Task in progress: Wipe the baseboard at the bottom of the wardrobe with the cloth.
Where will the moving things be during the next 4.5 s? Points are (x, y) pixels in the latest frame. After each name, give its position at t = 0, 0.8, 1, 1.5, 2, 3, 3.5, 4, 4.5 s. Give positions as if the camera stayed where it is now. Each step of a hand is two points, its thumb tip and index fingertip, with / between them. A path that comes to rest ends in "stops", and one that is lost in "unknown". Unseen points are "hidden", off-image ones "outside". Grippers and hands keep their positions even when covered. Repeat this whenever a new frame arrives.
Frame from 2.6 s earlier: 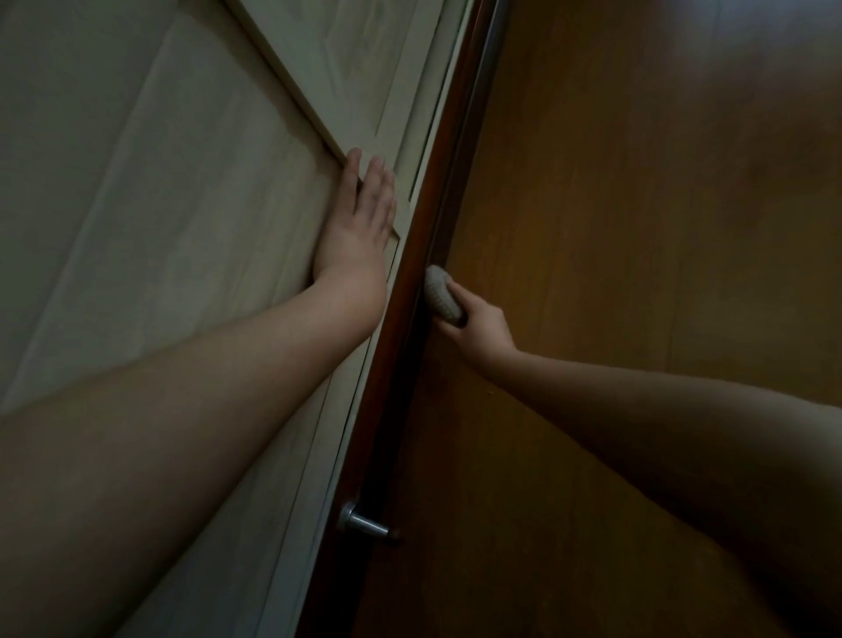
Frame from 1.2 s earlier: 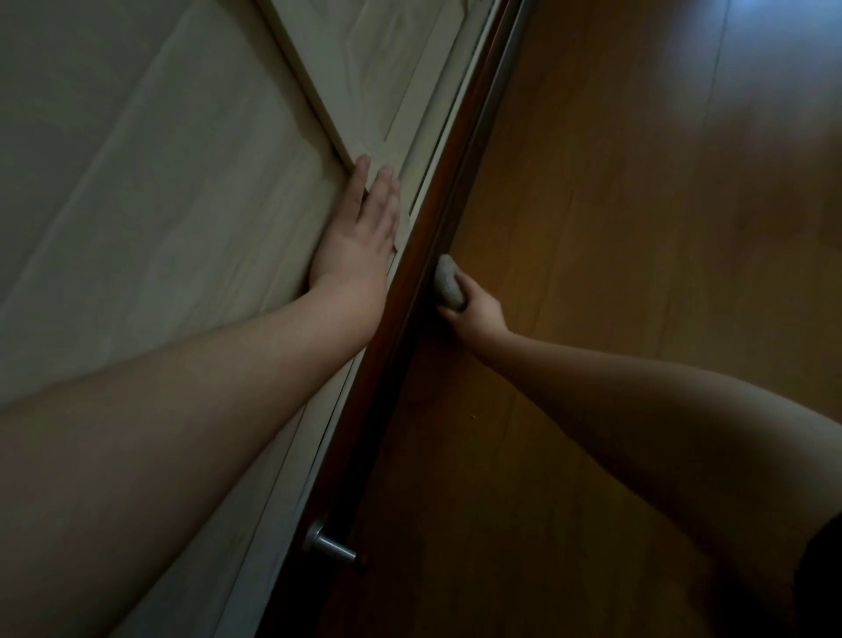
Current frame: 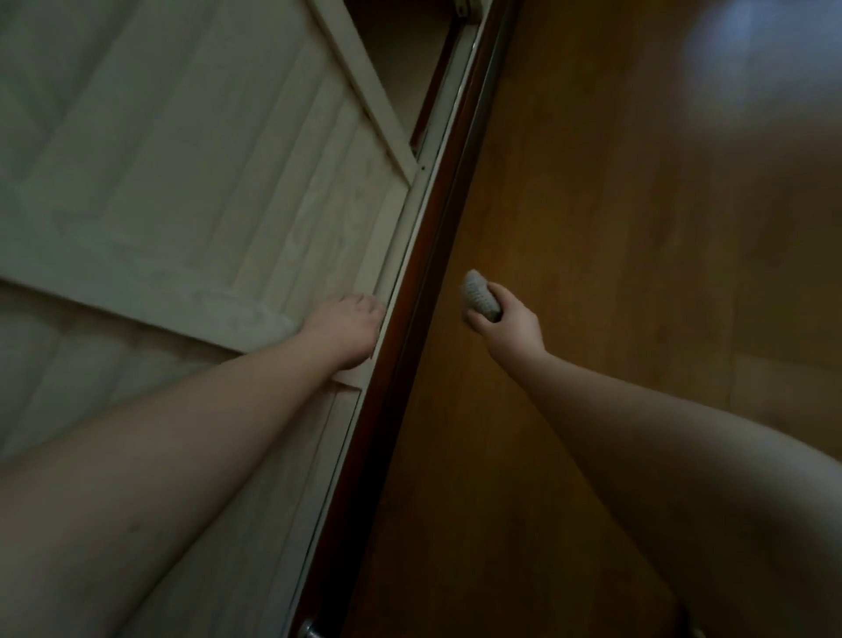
grey knitted cloth: (479, 296) (452, 216) (445, 228) (414, 350) (392, 423) (448, 245) (420, 357) (447, 353) (451, 247)
left hand: (379, 323)/(383, 296) (402, 289)/(393, 256) stops
right hand: (468, 312)/(488, 280) (449, 234)/(459, 204) (447, 249)/(446, 220) (421, 377)/(411, 339) (410, 450)/(390, 418) (444, 258)/(454, 235) (417, 374)/(419, 344) (444, 369)/(444, 347) (445, 261)/(458, 237)

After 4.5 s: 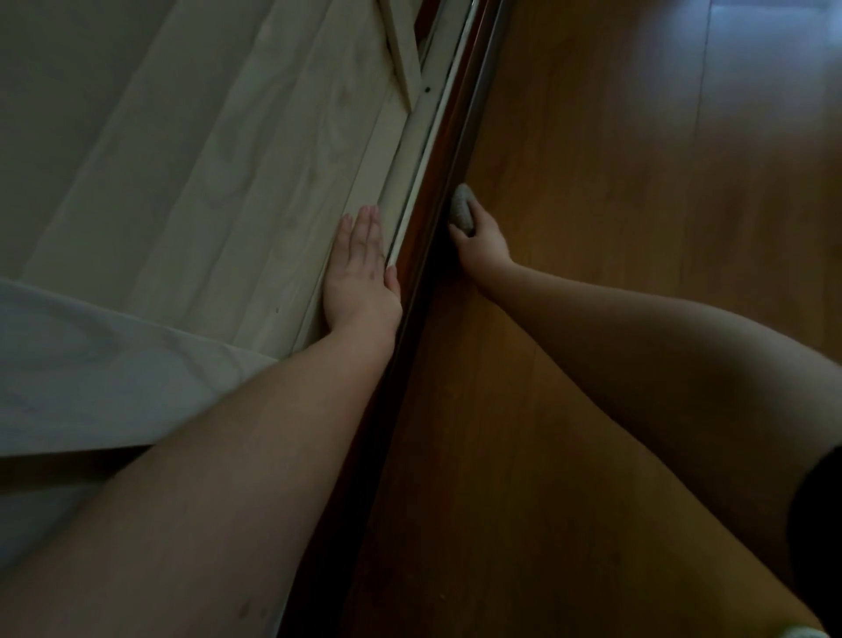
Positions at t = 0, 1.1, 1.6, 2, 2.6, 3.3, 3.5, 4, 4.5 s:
grey knitted cloth: (462, 209) (460, 388) (540, 285) (540, 162) (500, 29) (457, 185) (448, 240) (523, 136) (493, 87)
left hand: (399, 265)/(383, 214) (439, 231)/(424, 188) (445, 172)/(426, 124) (436, 173)/(430, 128) (440, 176)/(432, 136) (441, 171)/(432, 131) stops
right hand: (453, 229)/(470, 197) (458, 407)/(462, 367) (539, 300)/(545, 267) (533, 175)/(548, 144) (501, 52)/(505, 22) (454, 217)/(452, 177) (446, 269)/(439, 228) (521, 149)/(533, 124) (493, 99)/(496, 84)

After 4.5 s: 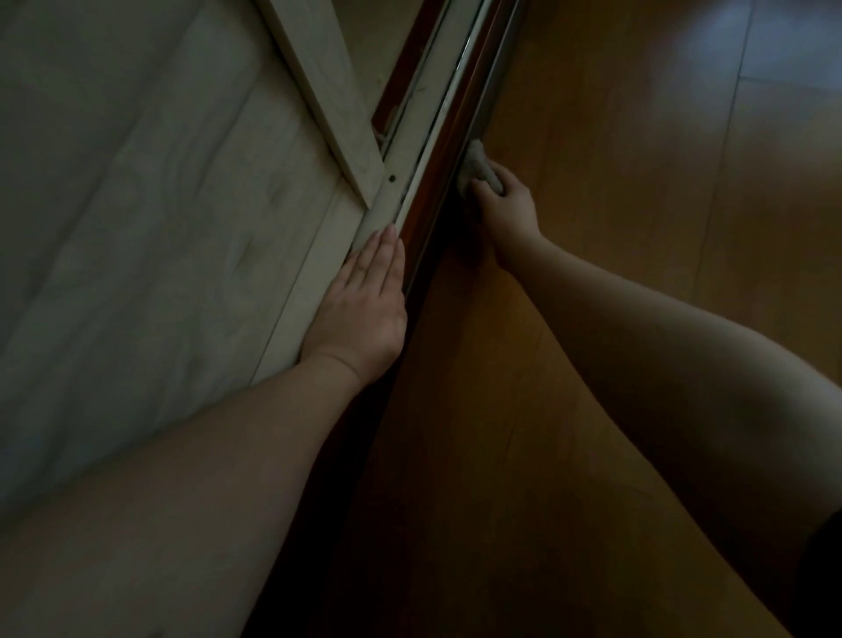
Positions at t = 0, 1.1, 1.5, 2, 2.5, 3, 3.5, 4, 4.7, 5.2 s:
grey knitted cloth: (476, 170) (487, 263) (481, 160) (402, 392) (425, 471) (551, 456) hidden hidden hidden hidden
left hand: (400, 289)/(394, 237) (401, 287)/(392, 236) (401, 289)/(394, 237) (400, 287)/(391, 236) (399, 287)/(391, 235) (419, 296)/(393, 243) outside/(459, 521) unknown
right hand: (474, 186)/(481, 163) (477, 281)/(495, 250) (479, 179)/(487, 153) (397, 417)/(405, 380) (429, 483)/(431, 445) (557, 467)/(557, 425) unknown

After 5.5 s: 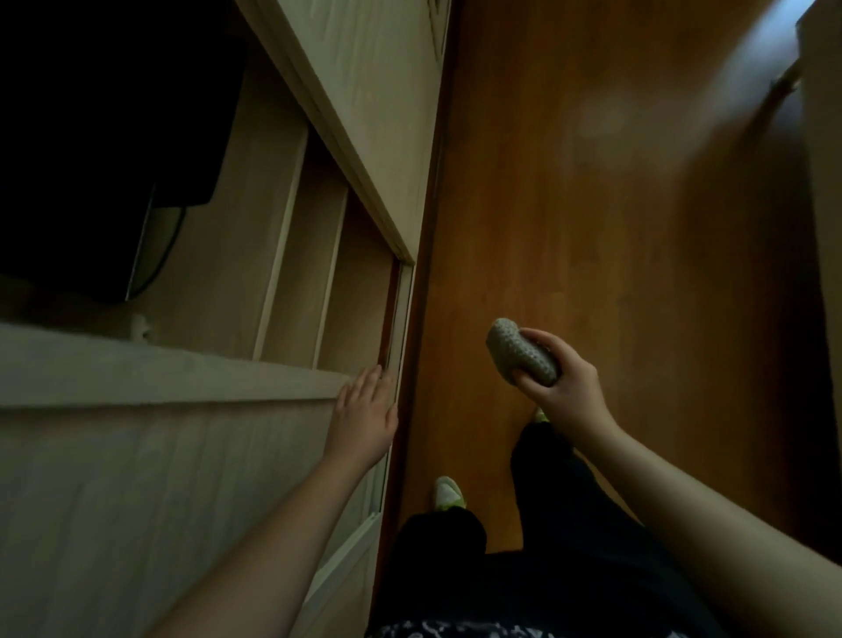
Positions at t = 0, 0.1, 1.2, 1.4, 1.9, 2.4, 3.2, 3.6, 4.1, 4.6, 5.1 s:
grey knitted cloth: (518, 353) (512, 327) (446, 328) (440, 305) (427, 269) (423, 313) (439, 360) (432, 298) (426, 323) (419, 386) (443, 313)
left hand: (392, 400)/(387, 365) (400, 381)/(395, 347) (408, 331)/(401, 314) stops
right hand: (513, 379)/(520, 331) (509, 350)/(516, 305) (445, 336)/(448, 320) (440, 311)/(442, 297) (427, 278)/(428, 265) (423, 322)/(421, 308) (439, 370)/(437, 355) (431, 306)/(435, 292) (425, 332)/(425, 318) (417, 395)/(417, 377) (439, 321)/(445, 308)

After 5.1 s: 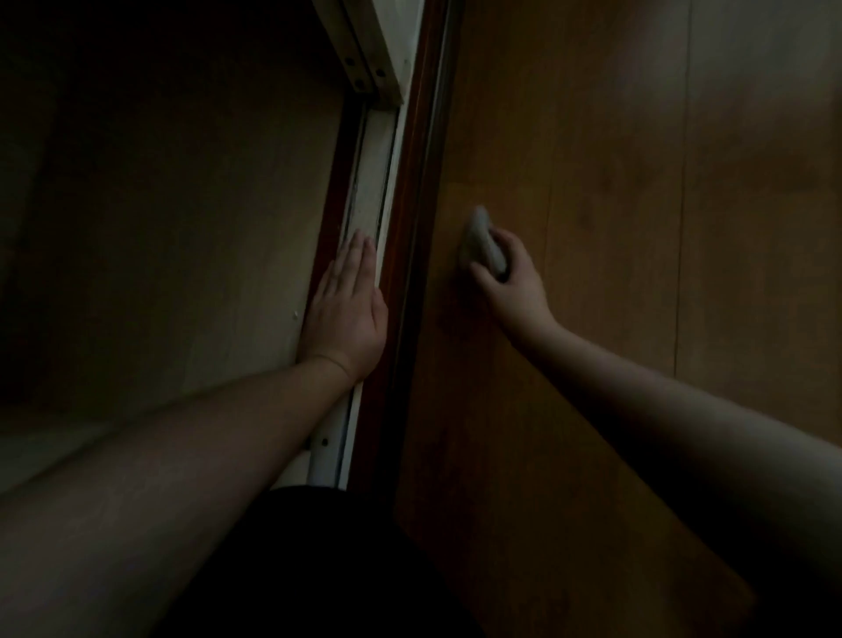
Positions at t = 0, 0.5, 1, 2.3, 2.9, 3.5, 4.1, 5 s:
grey knitted cloth: (482, 243) (449, 180) (421, 386) (531, 143) (564, 69) (524, 75) outside (435, 175)
left hand: (377, 287)/(367, 238) (377, 289)/(368, 240) (375, 287)/(367, 238) (414, 153)/(385, 121) (410, 158)/(391, 131) (479, 65)/(498, 6) outside (398, 6)/outside
right hand: (470, 266)/(487, 231) (442, 204)/(450, 171) (416, 413)/(418, 370) (524, 149)/(530, 127) (554, 70)/(560, 46) (516, 93)/(524, 64) (461, 18)/outside (445, 222)/(428, 168)

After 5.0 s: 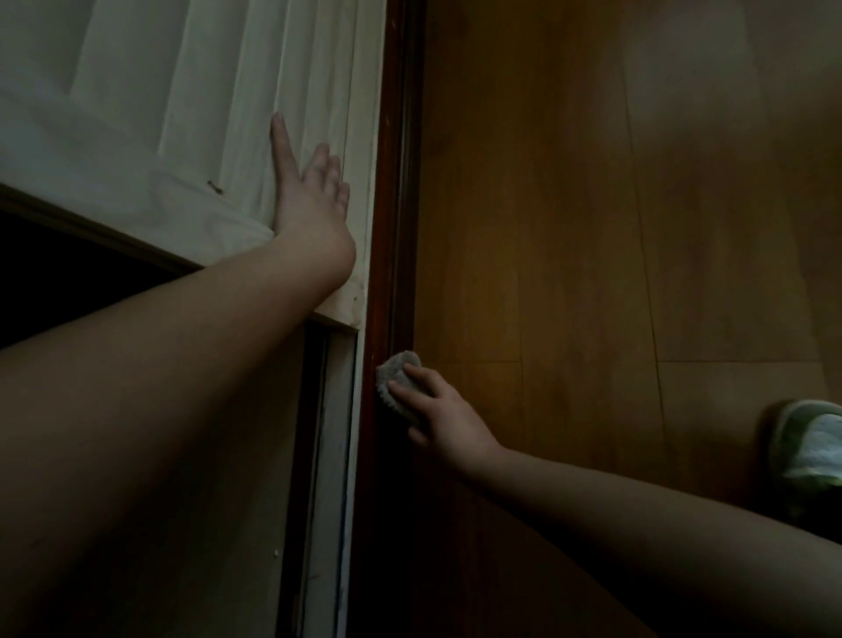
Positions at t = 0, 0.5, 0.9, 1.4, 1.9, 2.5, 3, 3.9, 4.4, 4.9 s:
grey knitted cloth: (397, 381) (476, 260) (407, 187) (419, 290) (417, 295) (442, 333) (452, 182) (420, 403) (520, 173) (556, 158)
left hand: (338, 253)/(347, 174) (342, 250)/(348, 170) (356, 243)/(351, 168) (366, 216)/(351, 153) (363, 214)/(347, 153) (359, 244)/(346, 183) (359, 244)/(342, 187) (382, 244)/(365, 198) (396, 228)/(376, 179) (412, 184)/(385, 144)
right hand: (412, 428)/(390, 376) (475, 282)/(476, 249) (409, 208)/(410, 174) (436, 321)/(416, 286) (423, 318)/(411, 287) (446, 349)/(438, 323) (460, 187)/(444, 165) (445, 404)/(420, 389) (526, 184)/(515, 155) (567, 178)/(560, 131)

